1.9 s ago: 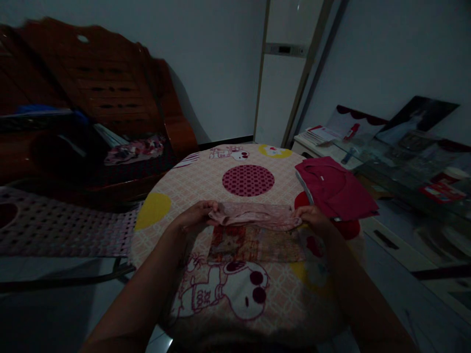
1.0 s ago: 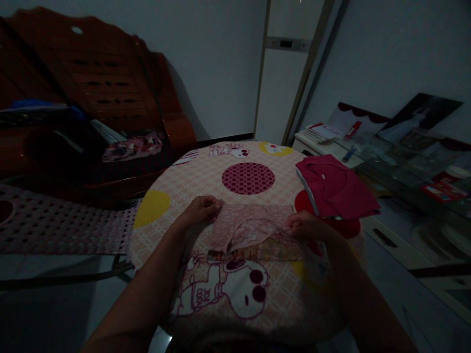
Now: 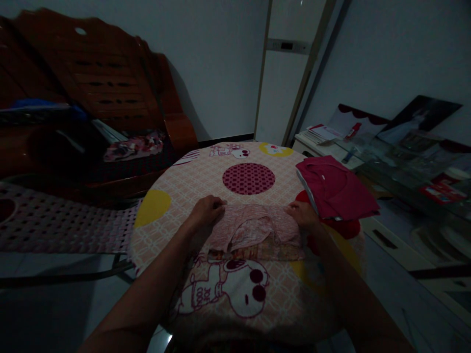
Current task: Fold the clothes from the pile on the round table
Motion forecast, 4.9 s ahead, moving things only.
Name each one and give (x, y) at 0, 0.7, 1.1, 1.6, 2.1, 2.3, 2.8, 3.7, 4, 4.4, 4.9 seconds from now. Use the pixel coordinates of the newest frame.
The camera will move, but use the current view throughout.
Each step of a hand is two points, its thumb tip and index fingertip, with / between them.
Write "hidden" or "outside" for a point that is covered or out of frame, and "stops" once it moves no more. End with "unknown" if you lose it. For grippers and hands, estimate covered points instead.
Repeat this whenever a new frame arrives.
light pink patterned shirt: (256, 231) (256, 232) (256, 231) (256, 231) (255, 231) (255, 231) (255, 230) (255, 231) (256, 230) (256, 231) (281, 199)
left hand: (223, 208)/(223, 207) (225, 205)/(222, 210) (223, 205)/(223, 206) (224, 204)/(224, 204) (223, 204)/(223, 203) (223, 204)/(224, 203) (223, 204)/(224, 203) (224, 207)/(221, 209) (225, 207)/(219, 210) (224, 208)/(218, 212) (246, 170)/(240, 172)
right hand: (285, 209)/(285, 210) (286, 210)/(286, 215) (288, 211)/(285, 212) (288, 210)/(286, 211) (289, 220)/(288, 224) (285, 236)/(283, 237) (287, 235)/(278, 235) (284, 211)/(281, 205) (283, 213)/(285, 210) (284, 215)/(283, 209) (318, 201)/(317, 190)

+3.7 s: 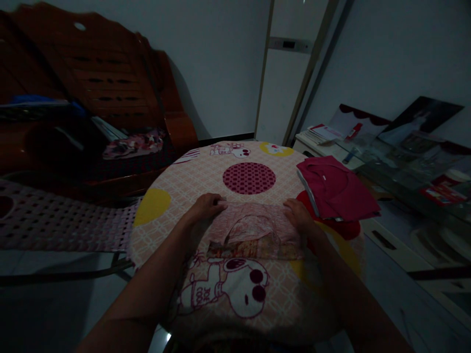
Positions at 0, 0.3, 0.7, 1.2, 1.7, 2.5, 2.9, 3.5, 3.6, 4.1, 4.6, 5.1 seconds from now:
light pink patterned shirt: (255, 230) (256, 230) (256, 230) (282, 200) (337, 178) (330, 183) (330, 185) (266, 211) (267, 210) (251, 197) (232, 205) (204, 184)
magenta shirt: (337, 187) (337, 187) (337, 187) (337, 187) (337, 187) (337, 187) (337, 187) (337, 187) (334, 185) (300, 173) (275, 202) (185, 141)
left hand: (225, 206)/(221, 208) (226, 206)/(219, 209) (224, 207)/(218, 211) (247, 169)/(241, 171) (326, 131)/(327, 124) (259, 198)/(264, 197) (259, 198)/(264, 197) (272, 200)/(271, 193) (267, 194)/(267, 190) (228, 155)/(230, 150) (265, 200)/(267, 196) (177, 142)/(176, 132)
right hand: (285, 211)/(282, 205) (284, 213)/(285, 210) (285, 215)/(283, 209) (319, 201)/(318, 191) (373, 191)/(378, 184) (350, 190)/(349, 192) (351, 186)/(354, 191) (326, 185)/(324, 187) (343, 184)/(346, 184) (291, 188)/(291, 192) (282, 184)/(282, 187) (275, 202)/(272, 201)

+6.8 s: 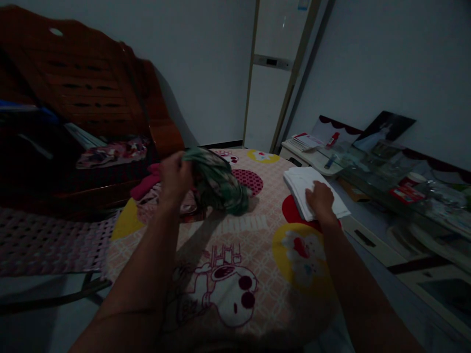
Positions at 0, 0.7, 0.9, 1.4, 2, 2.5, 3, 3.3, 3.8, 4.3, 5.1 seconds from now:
green plaid shirt: (216, 182) (164, 200) stops
white shirt: (313, 192) (250, 167) (212, 190) (136, 143) (120, 209) stops
white shirt: hidden (317, 194) (317, 194) (314, 192) (312, 193) (299, 189) (230, 174) (169, 161) (193, 164) stops
white shirt with black lettering: hidden hidden hidden hidden hidden hidden (321, 199) (312, 194) (301, 188) (248, 183) (144, 180)
left hand: (187, 158)/(194, 166) (191, 178)/(186, 162) (209, 182)/(211, 166) (150, 162)/(135, 142) (174, 171)/(166, 161) (231, 177)/(233, 167) unknown
right hand: (306, 191)/(308, 186) (259, 159)/(256, 156) (231, 180)/(229, 179) (311, 192)/(310, 189) (317, 199)/(320, 197) (317, 171)/(312, 174) (294, 182)/(290, 181) (315, 203)/(314, 202) (296, 189)/(295, 188) (278, 193)/(279, 197) (300, 202)/(299, 200)

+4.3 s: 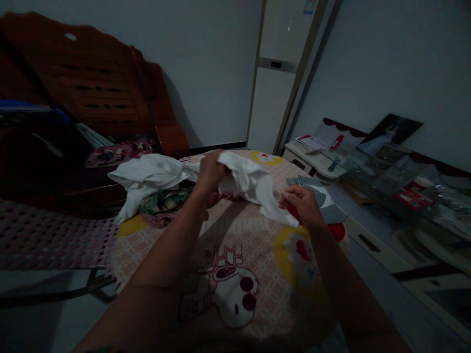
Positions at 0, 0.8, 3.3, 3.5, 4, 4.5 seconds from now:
white shirt with black lettering: (252, 183) (150, 179) (142, 180) stops
gray shirt with white sleeves: (320, 199) (317, 199) (243, 193) (243, 204) stops
left hand: (224, 164)/(229, 163) (191, 178)/(187, 161) unknown
right hand: (281, 195)/(282, 198) (303, 203)/(301, 202) (291, 181)/(291, 185) (282, 187)/(282, 190) (263, 207)/(264, 204) (266, 198)/(266, 190)

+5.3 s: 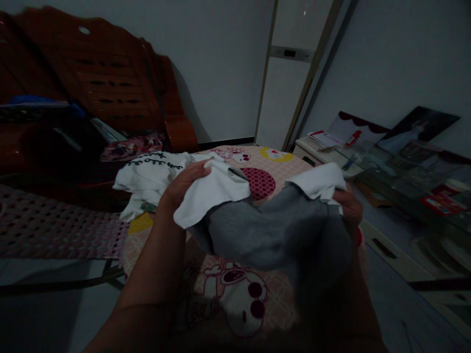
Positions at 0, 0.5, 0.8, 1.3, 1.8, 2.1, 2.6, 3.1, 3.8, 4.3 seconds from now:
gray shirt with white sleeves: (265, 224) (254, 193) (254, 193) (254, 194) (257, 197) (261, 197) (259, 198) (262, 199) (267, 201) (270, 200)
left hand: (210, 168)/(218, 164) (222, 172)/(212, 155) (231, 196)/(227, 184) (224, 205)/(226, 192) (222, 205)/(229, 197) (215, 204)/(221, 195) (215, 205)/(219, 200) (216, 205)/(219, 199) (225, 203)/(219, 206) (229, 217)/(224, 220)
right hand: (321, 188)/(313, 176) (300, 185)/(305, 172) (280, 203)/(280, 198) (286, 214)/(282, 210) (300, 211)/(300, 210) (320, 220)/(314, 214) (304, 185)/(304, 190) (293, 181)/(292, 178) (315, 199)/(319, 194) (325, 225)/(318, 217)

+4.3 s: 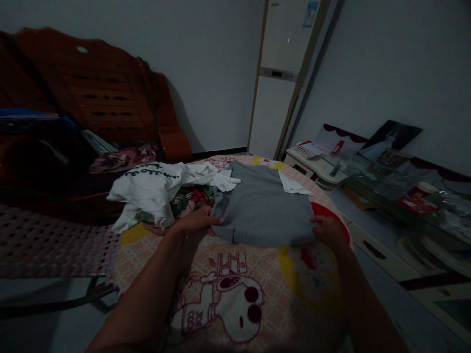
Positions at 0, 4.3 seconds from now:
gray shirt with white sleeves: (263, 206) (276, 212)
right hand: (316, 228)/(309, 221) (254, 254)/(264, 255)

